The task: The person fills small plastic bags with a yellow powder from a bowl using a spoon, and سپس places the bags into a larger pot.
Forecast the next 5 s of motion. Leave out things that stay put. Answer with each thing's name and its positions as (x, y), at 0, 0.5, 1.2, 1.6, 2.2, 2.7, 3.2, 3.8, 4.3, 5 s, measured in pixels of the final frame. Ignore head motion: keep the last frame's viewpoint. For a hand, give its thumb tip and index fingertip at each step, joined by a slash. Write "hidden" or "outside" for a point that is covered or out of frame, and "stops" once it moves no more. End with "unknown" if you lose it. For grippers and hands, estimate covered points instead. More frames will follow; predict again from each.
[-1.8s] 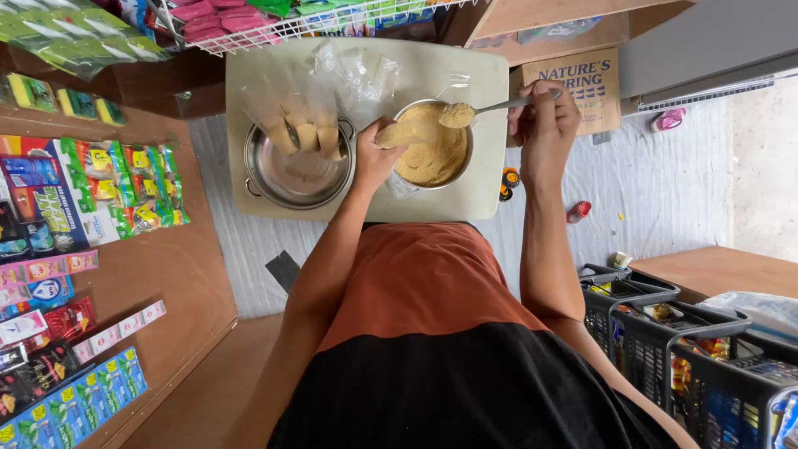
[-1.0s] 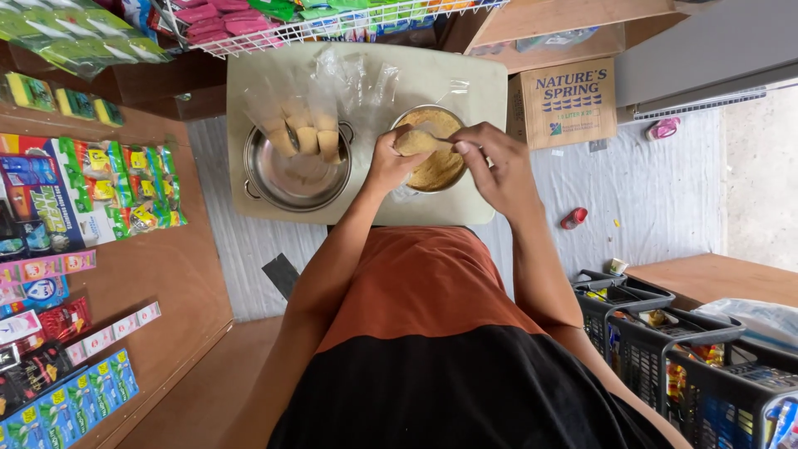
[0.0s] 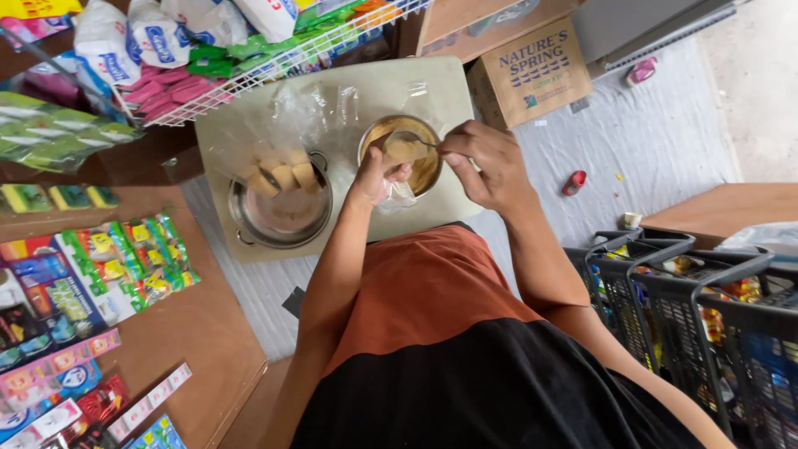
metal spoon: (428, 143) (447, 97) (411, 141) (428, 118) (417, 118) (402, 130) (399, 141) (404, 127) (406, 136) (414, 115)
small plastic bag of yellow powder: (398, 152) (372, 156) (350, 159) (357, 155) (364, 155) (367, 156) (368, 156) (346, 162) (349, 163) (362, 156)
left hand: (367, 148)/(409, 148) (344, 154)/(381, 148) (323, 159)/(358, 153) (333, 151)/(365, 144) (344, 148)/(362, 160) (352, 147)/(373, 164) (345, 149)/(374, 161) (320, 158)/(355, 158) (324, 160)/(356, 163) (341, 149)/(361, 159)
right hand: (444, 151)/(444, 150) (479, 80)/(468, 88) (416, 127)/(416, 133) (454, 96)/(445, 105) (458, 83)/(448, 97) (428, 109)/(421, 118) (424, 138)/(423, 139) (410, 116)/(409, 119) (415, 120)/(410, 130) (454, 81)/(444, 96)

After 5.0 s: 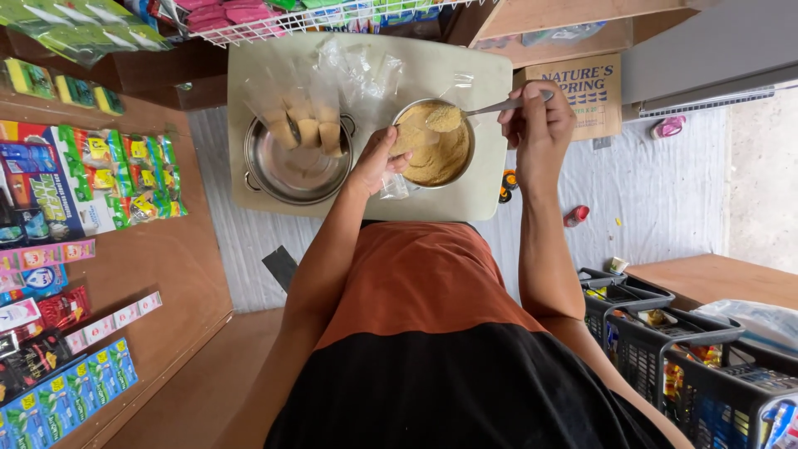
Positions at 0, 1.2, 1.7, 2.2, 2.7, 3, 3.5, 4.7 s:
metal spoon: (484, 110) (482, 123) (456, 140) (449, 144) (482, 109) (487, 110) (453, 129) (449, 123)
small plastic bag of yellow powder: (408, 138) (405, 142) (387, 140) (388, 142) (401, 139) (410, 141) (414, 141) (383, 144)
left hand: (390, 126)/(404, 141) (383, 128)/(409, 144) (363, 128)/(396, 139) (361, 131)/(393, 145) (382, 125)/(406, 142) (391, 126)/(406, 140) (396, 128)/(416, 151) (359, 132)/(389, 146)
right hand: (536, 86)/(519, 98) (524, 121)/(515, 123) (467, 121)/(467, 128) (465, 127)/(457, 136) (527, 87)/(513, 97) (538, 83)/(521, 96) (475, 120)/(467, 124) (465, 109)/(459, 114)

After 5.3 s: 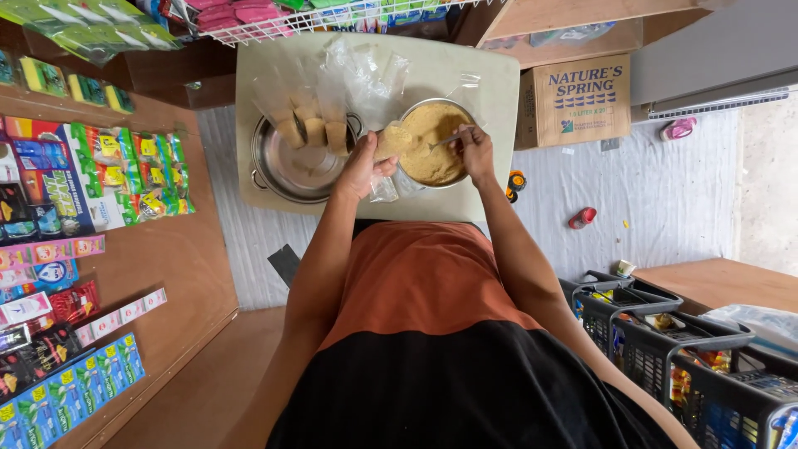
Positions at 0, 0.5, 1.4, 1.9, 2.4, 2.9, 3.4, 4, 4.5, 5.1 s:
metal spoon: (449, 138) (488, 107) (437, 138) (449, 144) (485, 119) (446, 156) (454, 156) stops
small plastic bag of yellow powder: (393, 141) (402, 142) (409, 143) (409, 141) (409, 136) (406, 142) (410, 140) (419, 139) (430, 132) (431, 135)
left hand: (367, 131)/(394, 149) (383, 125)/(406, 145) (387, 126)/(416, 146) (387, 125)/(416, 144) (385, 123)/(412, 147) (386, 124)/(413, 146) (391, 121)/(421, 137) (395, 141)/(430, 141) (425, 144)/(439, 124) (426, 137)/(445, 129)
right hand: (461, 125)/(455, 134) (532, 85)/(517, 96) (451, 136)/(448, 135) (466, 149)/(467, 147) (525, 131)/(516, 131) (454, 151)/(458, 146) (431, 146)/(440, 123) (440, 136)/(440, 127) (460, 117)/(460, 109) (462, 109)/(463, 105)

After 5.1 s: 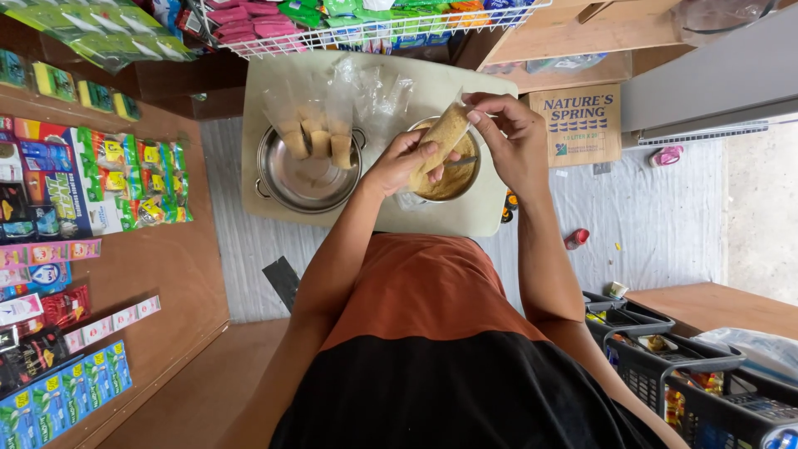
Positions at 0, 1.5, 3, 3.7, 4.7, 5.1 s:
small plastic bag of yellow powder: (440, 140) (438, 147) (426, 135) (427, 133) (407, 148) (420, 154)
left hand: (435, 143)/(452, 136) (439, 150)/(453, 132) (389, 82)/(405, 73) (359, 99)/(375, 83) (386, 92)/(398, 82) (434, 124)/(454, 118)
right hand: (472, 115)/(473, 111) (470, 112)/(470, 105) (441, 165)/(437, 143) (458, 145)/(453, 135) (431, 174)/(423, 168) (414, 175)/(413, 149)

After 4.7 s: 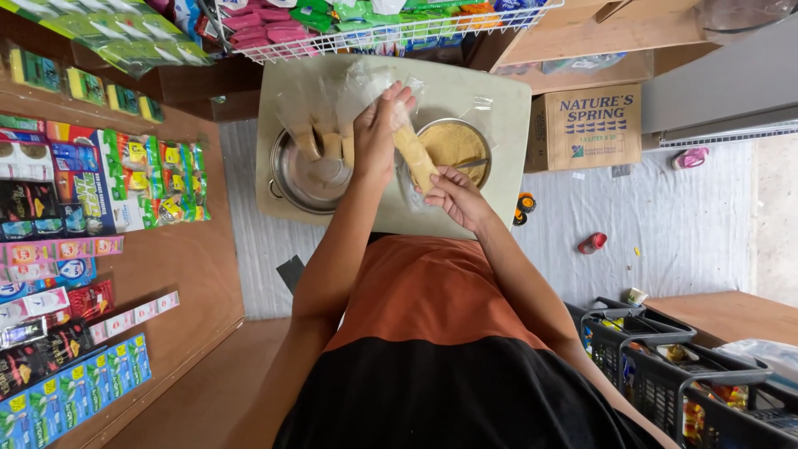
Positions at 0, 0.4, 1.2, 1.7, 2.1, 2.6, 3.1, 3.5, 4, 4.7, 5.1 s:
small plastic bag of yellow powder: (411, 150) (423, 155) (387, 152) (289, 158) (278, 147) (278, 150) (282, 143) (285, 137) stops
left hand: (389, 94)/(402, 84) (435, 125)/(455, 119) (383, 148)/(396, 143) (286, 151)/(295, 149) (276, 139)/(281, 140) (270, 134)/(274, 129) (312, 126)/(310, 127) (381, 160)/(387, 147) (383, 158)/(383, 153) (384, 164)/(379, 158) (386, 157)/(385, 155)
right hand: (436, 176)/(428, 169) (418, 176)/(418, 151) (412, 172)/(410, 140) (398, 175)/(394, 160) (383, 186)/(379, 173) (384, 188)/(380, 175) (410, 179)/(405, 170) (421, 171)/(417, 163) stops

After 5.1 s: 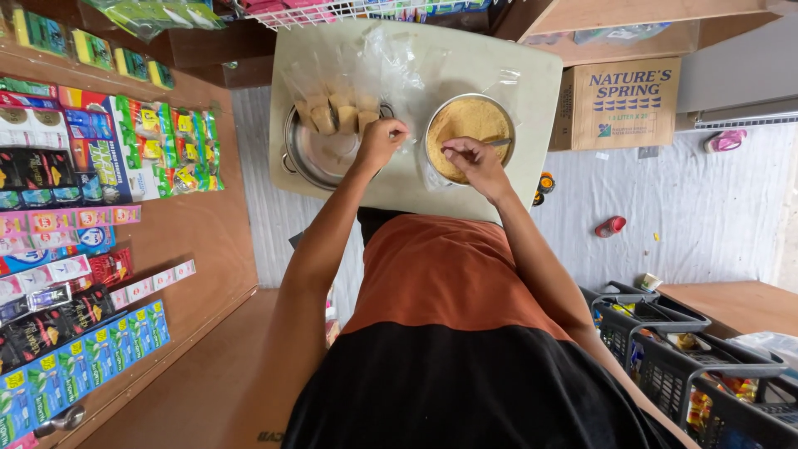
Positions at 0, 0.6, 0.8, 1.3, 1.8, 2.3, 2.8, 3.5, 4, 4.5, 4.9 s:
empty clear plastic bag: hidden hidden hidden (398, 93) (456, 114) (474, 130) (468, 130) (468, 138) (468, 139) (471, 126) (468, 128)
left hand: (408, 136)/(407, 133) (404, 133)/(415, 112) (405, 131)/(414, 111) (417, 109)/(415, 105) (462, 119)/(453, 91) (454, 160)/(454, 147) (396, 145)/(398, 138) (424, 164)/(425, 159) (406, 152)/(412, 152) (473, 147)/(452, 101) (469, 136)/(464, 128)
right hand: (447, 154)/(443, 145) (450, 154)/(444, 145) (449, 155)/(445, 146) (457, 149)/(455, 139) (475, 126)/(473, 123) (498, 118)/(497, 114) (542, 104)/(546, 96) (539, 111)/(541, 105) (551, 109)/(545, 109) (491, 122)/(494, 130) (479, 151)/(511, 112)

